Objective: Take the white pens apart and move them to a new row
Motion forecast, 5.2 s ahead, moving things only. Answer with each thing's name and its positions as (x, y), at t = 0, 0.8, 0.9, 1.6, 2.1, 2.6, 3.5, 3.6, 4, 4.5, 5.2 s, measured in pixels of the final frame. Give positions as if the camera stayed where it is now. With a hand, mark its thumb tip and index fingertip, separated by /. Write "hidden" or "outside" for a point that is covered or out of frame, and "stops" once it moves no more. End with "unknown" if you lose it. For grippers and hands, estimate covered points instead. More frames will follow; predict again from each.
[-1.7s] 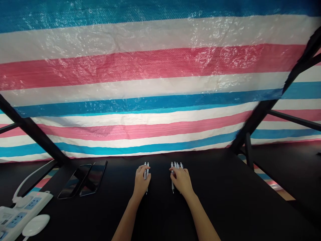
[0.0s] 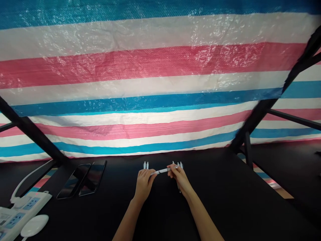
left hand: (155, 174)/(156, 173) (152, 171)/(155, 173) (152, 172)/(156, 174) (151, 172)/(155, 175) (150, 171)/(154, 174) (150, 171)/(150, 167) (148, 169)/(149, 167) (148, 169)/(150, 169) (153, 172)/(152, 168) (150, 169)/(148, 179) (150, 169)/(151, 171)
right hand: (171, 164)/(167, 168) (172, 163)/(168, 165) (172, 163)/(168, 166) (167, 169)/(165, 174) (165, 174)/(164, 169) (166, 172)/(166, 173) (165, 174)/(163, 169) (165, 171)/(161, 171) (168, 169)/(165, 172) (167, 170)/(163, 171) (169, 168)/(165, 171)

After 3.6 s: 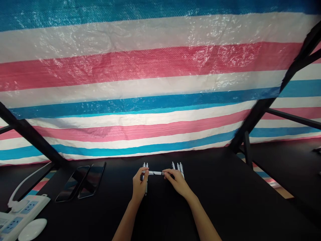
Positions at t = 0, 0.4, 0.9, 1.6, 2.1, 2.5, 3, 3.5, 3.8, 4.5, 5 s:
left hand: (148, 170)/(149, 170) (152, 173)/(151, 169) (149, 170)/(148, 180) (149, 170)/(151, 172) (141, 168)/(140, 178) (136, 167)/(138, 178) (137, 167)/(138, 177) (143, 168)/(143, 178) (149, 169)/(150, 173) (151, 171)/(151, 169) (150, 170)/(150, 169)
right hand: (165, 172)/(161, 172) (167, 170)/(164, 172) (166, 171)/(163, 172) (168, 169)/(165, 172) (169, 169)/(165, 169) (172, 167)/(169, 168) (172, 168)/(168, 168) (169, 169)/(166, 170) (170, 168)/(167, 169) (170, 168)/(167, 169) (169, 169)/(167, 164)

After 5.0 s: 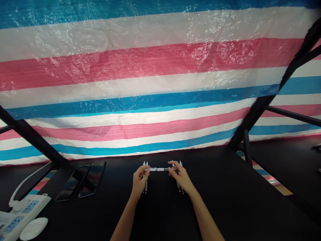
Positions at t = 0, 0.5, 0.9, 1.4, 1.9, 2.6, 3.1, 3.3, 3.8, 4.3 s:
left hand: (150, 169)/(150, 168) (148, 169)/(149, 167) (148, 169)/(149, 167) (148, 168)/(149, 167) (148, 168)/(149, 167) (147, 168)/(148, 167) (149, 169)/(149, 166) (149, 169)/(150, 166) (147, 167)/(147, 167) (147, 167)/(145, 163)
right hand: (169, 167)/(167, 163) (172, 166)/(172, 174) (171, 166)/(171, 172) (171, 166)/(171, 172) (171, 166)/(171, 172) (169, 169)/(168, 167) (171, 165)/(174, 176) (171, 164)/(175, 177) (167, 172)/(166, 170) (167, 171)/(166, 174)

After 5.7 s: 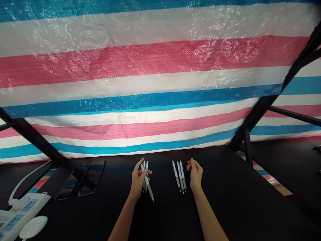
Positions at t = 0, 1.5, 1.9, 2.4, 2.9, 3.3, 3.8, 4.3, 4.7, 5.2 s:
white pen with grey grip: (147, 183) (145, 184) (145, 183) (144, 184) (143, 183) (143, 184) (143, 184) (138, 175) (141, 176) (142, 175)
left hand: (148, 167)/(143, 158) (148, 167)/(144, 159) (147, 167)/(145, 161) (147, 167)/(145, 163) (146, 166)/(143, 162) (145, 166)/(143, 162) (146, 167)/(144, 163) (140, 165)/(135, 165) (142, 169)/(142, 167) (145, 169)/(143, 166)
right hand: (192, 158)/(188, 164) (184, 154)/(183, 160) (184, 154)/(182, 160) (184, 154)/(183, 160) (184, 154)/(182, 160) (184, 154)/(182, 160) (184, 154)/(182, 160) (178, 159)/(179, 164) (172, 166)/(172, 166) (171, 168)/(169, 166)

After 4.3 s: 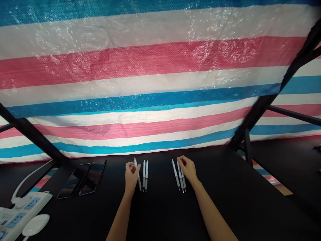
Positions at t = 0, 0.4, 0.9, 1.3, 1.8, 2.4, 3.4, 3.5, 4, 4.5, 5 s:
white pen with grey grip: (138, 174) (141, 175) (142, 174) (142, 173) (142, 163) stops
white pen with grey grip: (176, 175) (176, 175) (175, 176) (177, 171) (164, 177) (160, 167) (159, 170) stops
left hand: (140, 164)/(135, 164) (142, 168)/(142, 166) (145, 168)/(143, 165) (143, 167)/(143, 166) (156, 174)/(159, 169) (148, 169)/(151, 166) (148, 167)/(150, 170) (147, 166)/(149, 172) (147, 166)/(149, 169) (147, 166)/(149, 166) (146, 166)/(149, 165)
right hand: (178, 158)/(179, 164) (171, 165)/(172, 165) (171, 167)/(168, 165) (175, 158)/(175, 157) (161, 173)/(158, 175) (167, 163)/(165, 167) (164, 165)/(166, 173) (164, 166)/(164, 169) (165, 163)/(164, 170) (163, 170)/(164, 169) (163, 167)/(163, 172)

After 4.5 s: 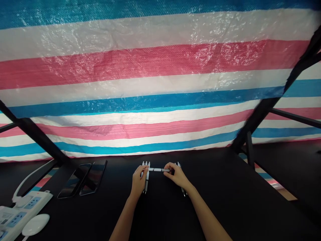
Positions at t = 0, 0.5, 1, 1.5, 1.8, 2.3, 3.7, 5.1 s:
left hand: (147, 167)/(150, 167) (147, 168)/(149, 167) (146, 167)/(149, 167) (147, 167)/(149, 167) (147, 167)/(149, 167) (147, 168)/(147, 174) (136, 165)/(137, 176) (149, 170)/(150, 169)
right hand: (164, 172)/(164, 170) (164, 169)/(164, 174) (163, 169)/(164, 174) (163, 170)/(162, 171) (163, 171)/(164, 173) (164, 171)/(164, 173) (167, 167)/(165, 166) (167, 165)/(166, 172)

